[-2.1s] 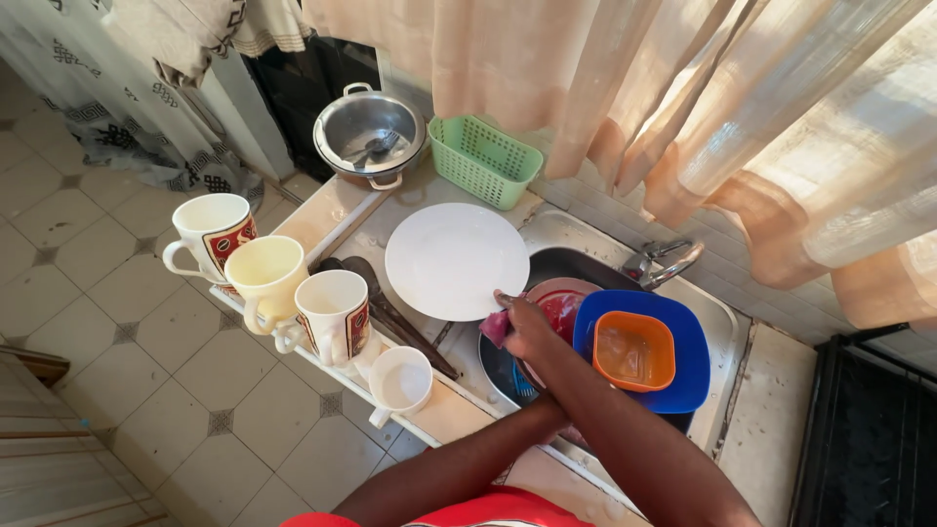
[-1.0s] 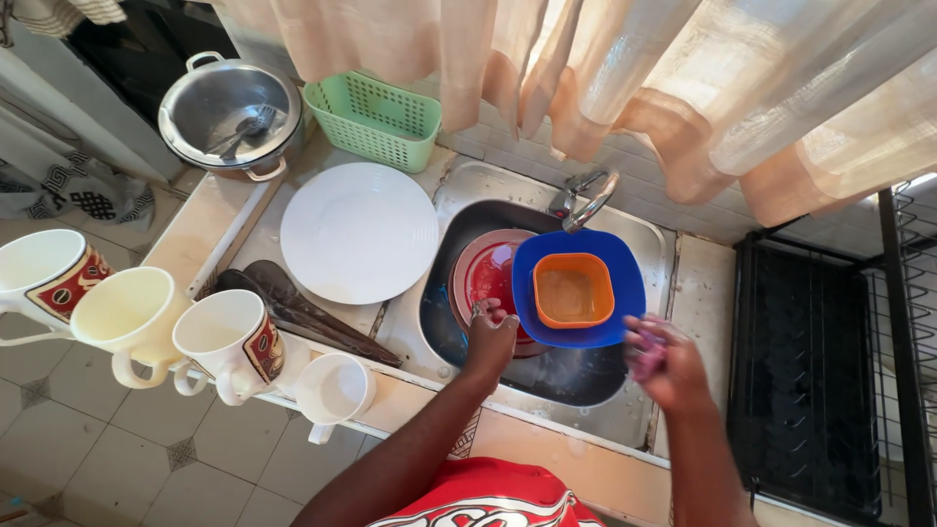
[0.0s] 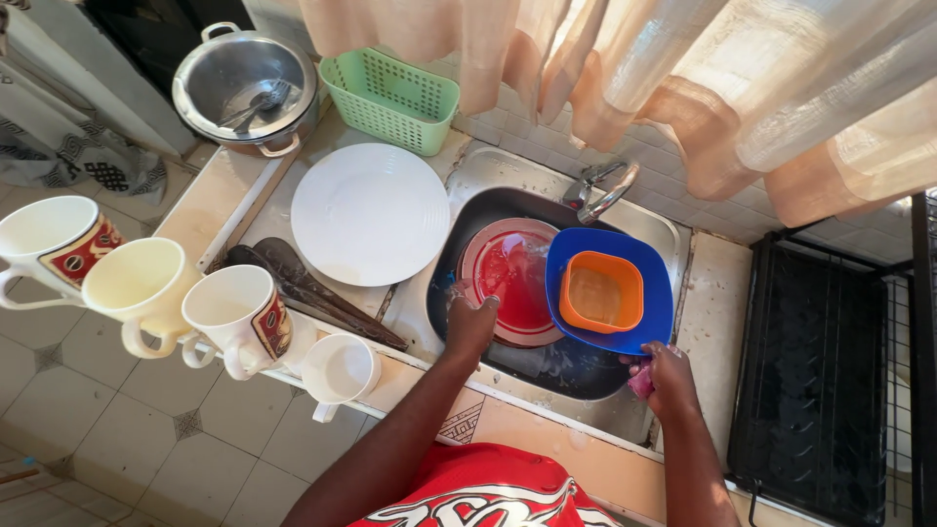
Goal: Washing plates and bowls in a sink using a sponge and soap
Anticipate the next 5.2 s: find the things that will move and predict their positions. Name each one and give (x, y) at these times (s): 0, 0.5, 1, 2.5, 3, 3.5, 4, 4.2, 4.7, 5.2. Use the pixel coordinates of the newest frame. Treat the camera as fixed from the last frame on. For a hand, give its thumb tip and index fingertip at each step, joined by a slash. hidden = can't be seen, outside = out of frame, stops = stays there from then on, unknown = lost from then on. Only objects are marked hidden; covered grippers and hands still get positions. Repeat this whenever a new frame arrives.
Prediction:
red plate with pale rim and cream underside: (515, 281) (522, 281) (527, 279) (510, 324) (524, 334) (574, 318) (599, 316) (600, 317) (586, 309) (588, 315)
pink sponge: (641, 382) (625, 394) (620, 391) (622, 376) (618, 368) (656, 398) (673, 372) (655, 364) (594, 361) (582, 359)
blue square plate: (611, 290) (608, 297) (607, 297) (613, 286) (610, 279) (597, 238) stops
left hand: (503, 304)/(477, 285) (506, 299)/(475, 280) (505, 291)/(478, 275) (468, 345)/(456, 318) (458, 352)/(446, 319) (511, 339)/(501, 303) (533, 333)/(534, 301) (531, 333)/(535, 302) (521, 333)/(525, 308) (526, 336)/(529, 309)
right hand: (644, 347)/(644, 343) (624, 360)/(618, 362) (629, 351)/(616, 358) (633, 344)/(627, 340) (628, 333)/(616, 332) (656, 368)/(664, 357) (664, 372)/(677, 364) (641, 368)/(650, 367) (575, 370)/(561, 362) (588, 365)/(585, 357)

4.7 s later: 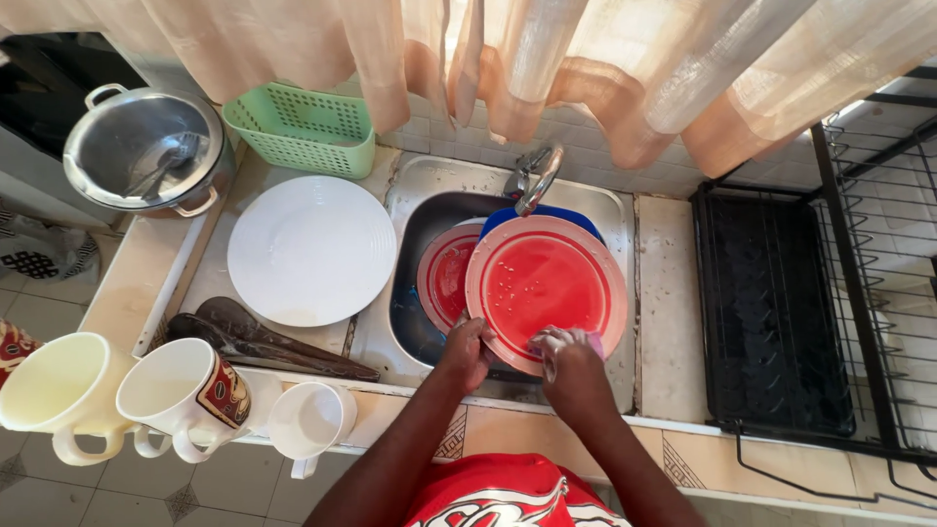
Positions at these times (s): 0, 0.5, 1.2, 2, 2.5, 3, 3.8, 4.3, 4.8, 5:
red plate with pale rim and cream underside: (546, 294) (549, 300) (572, 321) (577, 328) (556, 314) (564, 320) (560, 319) stops
pink sponge: (564, 344) (552, 344) (510, 287) (510, 305) (582, 310) (485, 308) (527, 266) (518, 308) (535, 290) (547, 284)
left hand: (489, 333)/(488, 306) (493, 335)/(492, 307) (500, 350)/(506, 314) (498, 357)/(507, 323) (492, 344)/(498, 303) (498, 350)/(507, 313) (499, 352)/(504, 315) (500, 347)/(500, 318) (499, 345)/(500, 311) (498, 340)/(501, 309)
right hand: (547, 357)/(533, 352) (558, 350)/(554, 342) (512, 305)/(516, 294) (505, 317)/(506, 308) (583, 326)/(571, 320) (488, 325)/(487, 311) (530, 285)/(519, 282) (519, 326)/(520, 312) (537, 303)/(532, 295) (549, 292)/(544, 284)

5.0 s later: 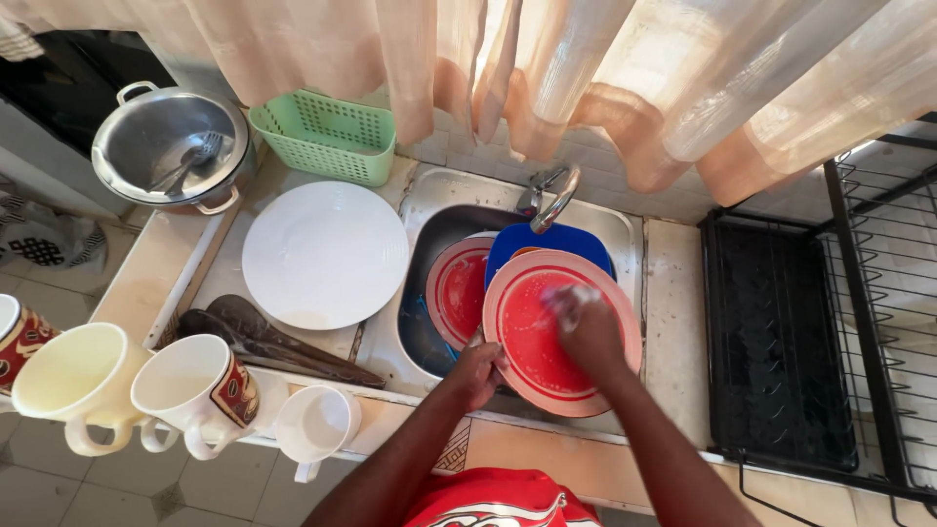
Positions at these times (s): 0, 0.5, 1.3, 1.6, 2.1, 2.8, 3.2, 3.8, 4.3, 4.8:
red plate with pale rim and cream underside: (562, 332) (570, 338) (569, 325) (563, 319) (572, 328) (564, 310) (556, 306) (555, 304) (584, 336) (579, 329)
pink sponge: (556, 300) (503, 287) (497, 356) (570, 371) (553, 261) (577, 316) (553, 277) (602, 292) (506, 288) (512, 354)
left hand: (505, 352)/(510, 322) (505, 362)/(510, 335) (495, 342)/(505, 338) (500, 321)/(508, 313) (506, 323)/(515, 311) (490, 307)/(511, 300) (493, 313)/(507, 305) (497, 313)/(506, 303) (499, 311)/(528, 310) (493, 313)/(528, 305)
right hand: (558, 308)/(554, 300) (499, 303)/(496, 287) (495, 358)/(495, 349) (588, 401)/(567, 382) (545, 273)/(540, 266) (576, 339)/(569, 334) (552, 293)/(548, 287) (609, 323)/(597, 309) (515, 315)/(510, 303) (519, 386)/(515, 374)

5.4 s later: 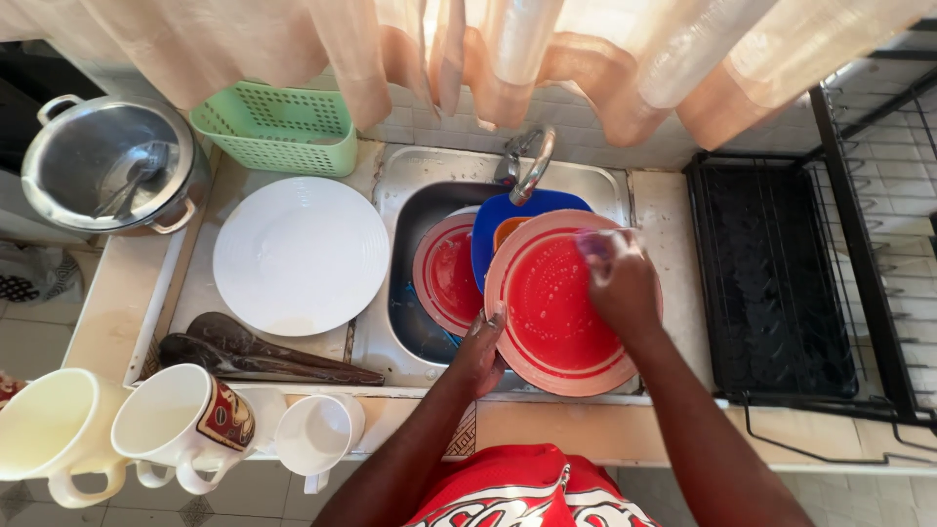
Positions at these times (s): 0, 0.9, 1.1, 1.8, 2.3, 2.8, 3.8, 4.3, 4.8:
red plate with pale rim and cream underside: (571, 302) (577, 310) (582, 317) (559, 299) (569, 318) (555, 291) (570, 316) (568, 310) (598, 315)
pink sponge: (593, 246) (581, 238) (510, 263) (590, 348) (537, 254) (507, 336) hidden hidden hidden
left hand: (503, 303)/(515, 290) (502, 302)/(518, 290) (499, 300)/(520, 292) (498, 307)/(501, 291) (509, 350)/(514, 307) (499, 337)/(502, 304) (508, 309)/(508, 295) (491, 295)/(485, 276) (488, 290)/(527, 316)
right hand: (590, 265)/(593, 251) (581, 251)/(581, 241) (516, 280)/(517, 270) (599, 361)/(587, 350) (549, 254)/(533, 253) (509, 345)/(503, 333) (640, 297)/(655, 287) (625, 312)/(632, 291) (669, 319)/(666, 294)

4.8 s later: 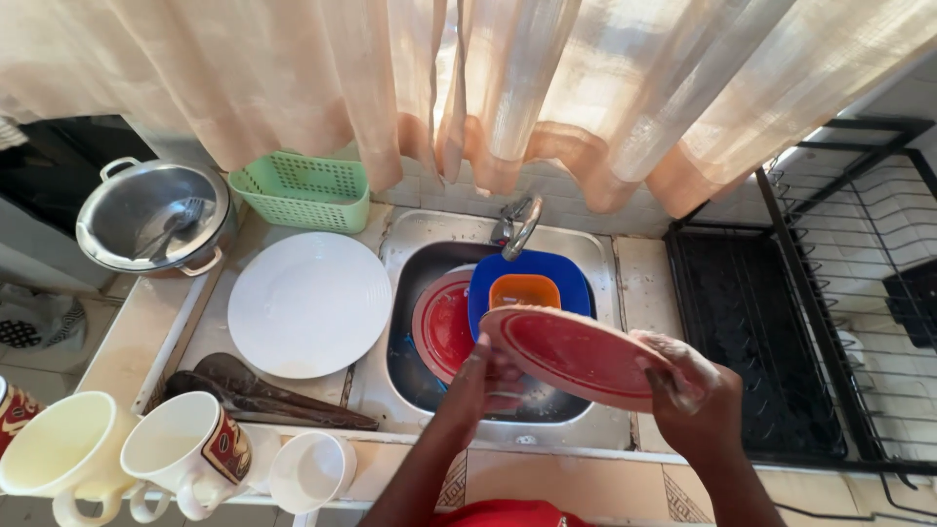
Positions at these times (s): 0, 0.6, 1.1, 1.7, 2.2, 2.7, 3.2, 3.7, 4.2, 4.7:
red plate with pale rim and cream underside: (583, 359) (574, 393) (557, 364) (559, 354) (581, 370) (573, 368) (570, 362) (573, 372) (560, 358) (557, 350)
pink sponge: hidden (637, 421) (613, 415) hidden hidden hidden hidden hidden hidden hidden
left hand: (483, 334)/(519, 361) (506, 365)/(520, 354) (504, 379)/(503, 345) (538, 375)/(533, 349) (558, 392)/(548, 385) (548, 399)/(541, 388) (558, 397)/(548, 378) (553, 385)/(540, 365) (549, 380)/(536, 354) (549, 379)/(501, 345)
right hand: (646, 361)/(642, 338) (600, 444)/(583, 442) (577, 471)/(576, 388) (560, 287)/(555, 259) (526, 330)/(521, 328) (518, 326)/(513, 307) (632, 299)/(617, 312) (523, 301)/(546, 313) (557, 273)/(543, 270) (598, 265)/(572, 265)

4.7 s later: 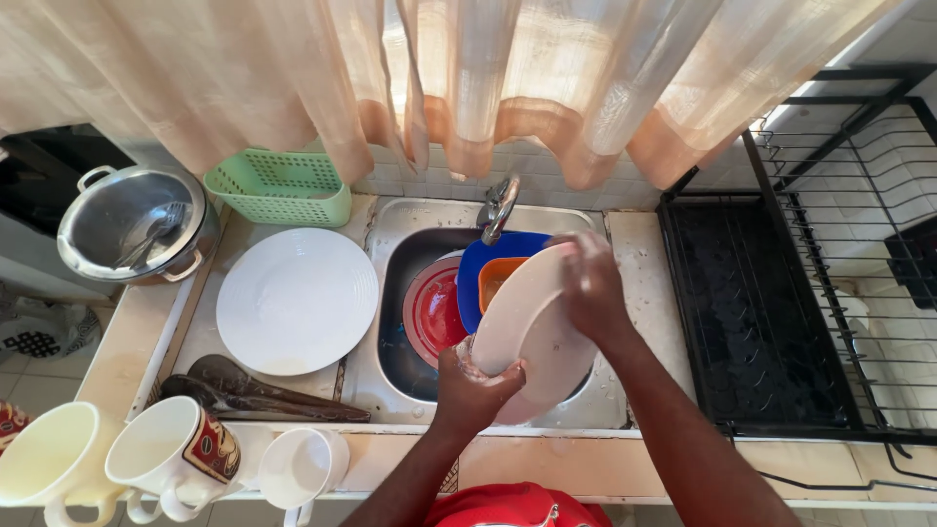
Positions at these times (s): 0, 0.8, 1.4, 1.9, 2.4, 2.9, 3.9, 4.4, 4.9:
red plate with pale rim and cream underside: (537, 335) (525, 327) (539, 359) (541, 363) (519, 338) (552, 376) (541, 356) (509, 339) (523, 356)
pink sponge: hidden hidden hidden hidden hidden hidden hidden (507, 380) (510, 291)
left hand: (528, 366)/(482, 333) (514, 365)/(472, 333) (510, 363)/(499, 332) (512, 370)/(503, 340) (497, 356)/(477, 322) (511, 374)/(512, 337) (500, 363)/(495, 328) (480, 356)/(470, 323) (491, 372)/(480, 336)
right hand: (571, 247)/(548, 248) (601, 285)/(599, 285) (505, 278)/(508, 277) (476, 311)/(472, 300) (594, 280)/(569, 291) (503, 267)/(492, 285) (535, 318)/(542, 268) (511, 379)/(495, 354) (522, 313)/(509, 301)

